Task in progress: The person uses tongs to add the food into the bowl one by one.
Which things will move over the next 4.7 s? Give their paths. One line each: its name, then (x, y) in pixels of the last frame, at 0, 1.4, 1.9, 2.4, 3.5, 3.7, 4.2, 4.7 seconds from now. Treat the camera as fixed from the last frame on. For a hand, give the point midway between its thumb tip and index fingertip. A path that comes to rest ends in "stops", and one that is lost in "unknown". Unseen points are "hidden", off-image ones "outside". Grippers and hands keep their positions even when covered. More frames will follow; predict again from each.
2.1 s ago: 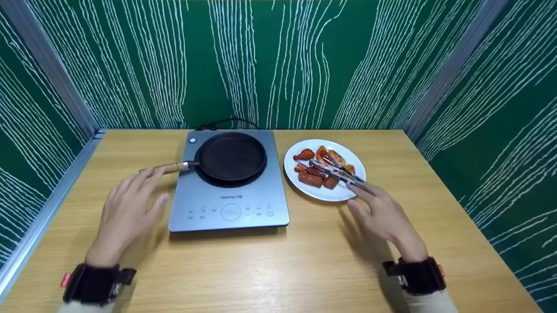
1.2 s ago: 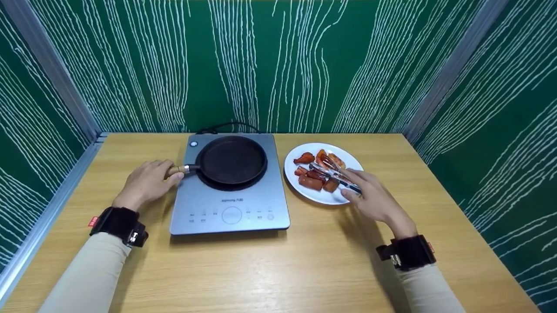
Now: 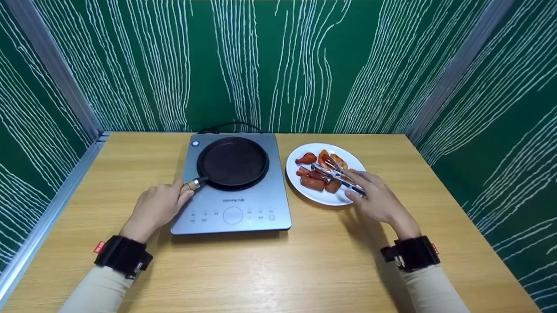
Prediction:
metal tongs: (338, 175) (341, 177) (341, 169) (340, 165) (339, 166) (338, 167) (342, 164) (328, 149)
shrimp: (322, 163) (322, 163) (322, 163) (322, 163) (324, 171) (324, 170) (324, 167) (307, 153)
left hand: (198, 189) (206, 198) stops
right hand: (356, 179) (369, 183) (368, 176) (366, 172) (363, 175) (364, 177) (368, 173) (351, 159)

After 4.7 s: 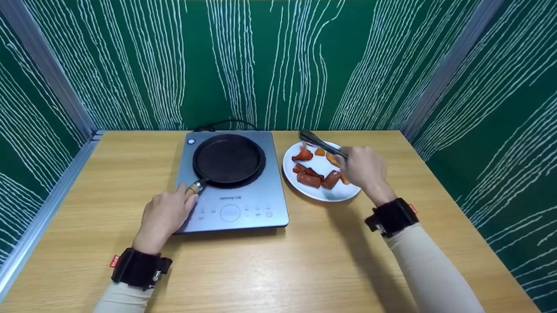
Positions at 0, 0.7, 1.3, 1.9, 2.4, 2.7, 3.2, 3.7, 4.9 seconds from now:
metal tongs: (325, 145) (260, 143) (250, 146) (263, 147) (332, 148) (336, 162) (326, 157) (327, 160) (330, 157)
shrimp: (304, 150) (247, 148) (235, 145) stops
right hand: (347, 156) (286, 148) (275, 152) (291, 153) (356, 160) (360, 169) (352, 162) (356, 167) (355, 166)

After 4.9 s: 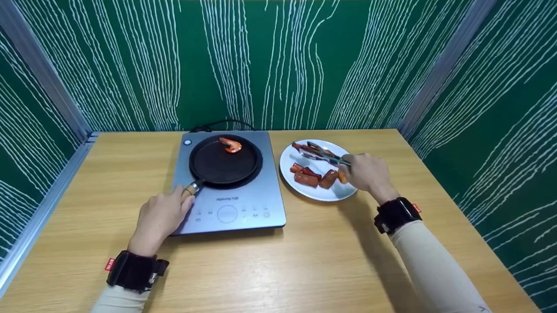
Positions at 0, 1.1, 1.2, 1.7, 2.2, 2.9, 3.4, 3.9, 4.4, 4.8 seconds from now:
metal tongs: (327, 156) (240, 150) (236, 149) (235, 149) (240, 148) (292, 134) (347, 151) (349, 162) stops
red chicken drumstick: (302, 148) (216, 143) stops
right hand: (352, 165) (266, 157) (262, 156) (262, 153) (267, 151) (314, 142) (369, 159) (374, 171) stops

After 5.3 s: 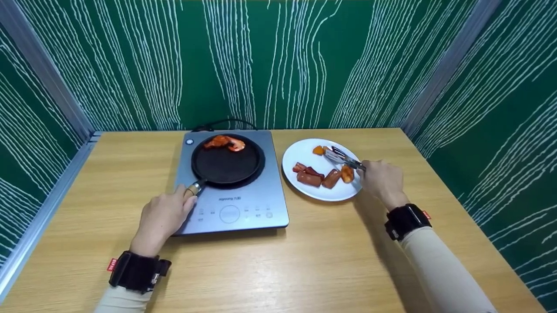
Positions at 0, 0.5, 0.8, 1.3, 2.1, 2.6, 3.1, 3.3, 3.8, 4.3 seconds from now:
metal tongs: (346, 159) (348, 160) (350, 157) (313, 146) (235, 155) (235, 154) (239, 157) (240, 156) (296, 140) (341, 151)
long golden chicken wing: (332, 154) (332, 154) (332, 150) (288, 135) (212, 152) stops
right hand: (375, 170) (378, 169) (376, 166) (340, 157) (265, 159) (264, 156) (269, 159) (270, 159) (322, 148) (365, 159)

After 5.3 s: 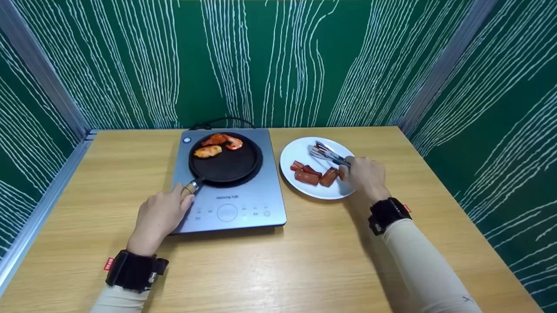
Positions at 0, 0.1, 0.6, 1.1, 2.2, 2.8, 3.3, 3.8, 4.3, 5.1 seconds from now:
metal tongs: (332, 156) (332, 156) (331, 156) (309, 146) (262, 151) (261, 150) (268, 149) (310, 155) (334, 165) (336, 173)
small orange food chunk: (315, 150) (316, 150) (316, 149) (290, 139) (245, 146) stops
right hand: (356, 166) (357, 167) (356, 166) (335, 158) (291, 158) (288, 158) (295, 156) (338, 163) (360, 173) (365, 179)

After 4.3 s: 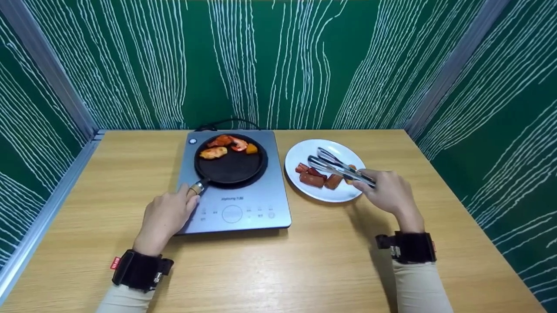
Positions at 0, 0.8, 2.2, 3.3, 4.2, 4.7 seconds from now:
metal tongs: (339, 168) (341, 176) (347, 177) (270, 153) (255, 159) (256, 158)
dark red meat slice: (317, 173) (317, 173) (320, 168) (240, 143) (233, 149) (236, 151)
right hand: (366, 176) (370, 182) (373, 184) (303, 165) (286, 168) (283, 163)

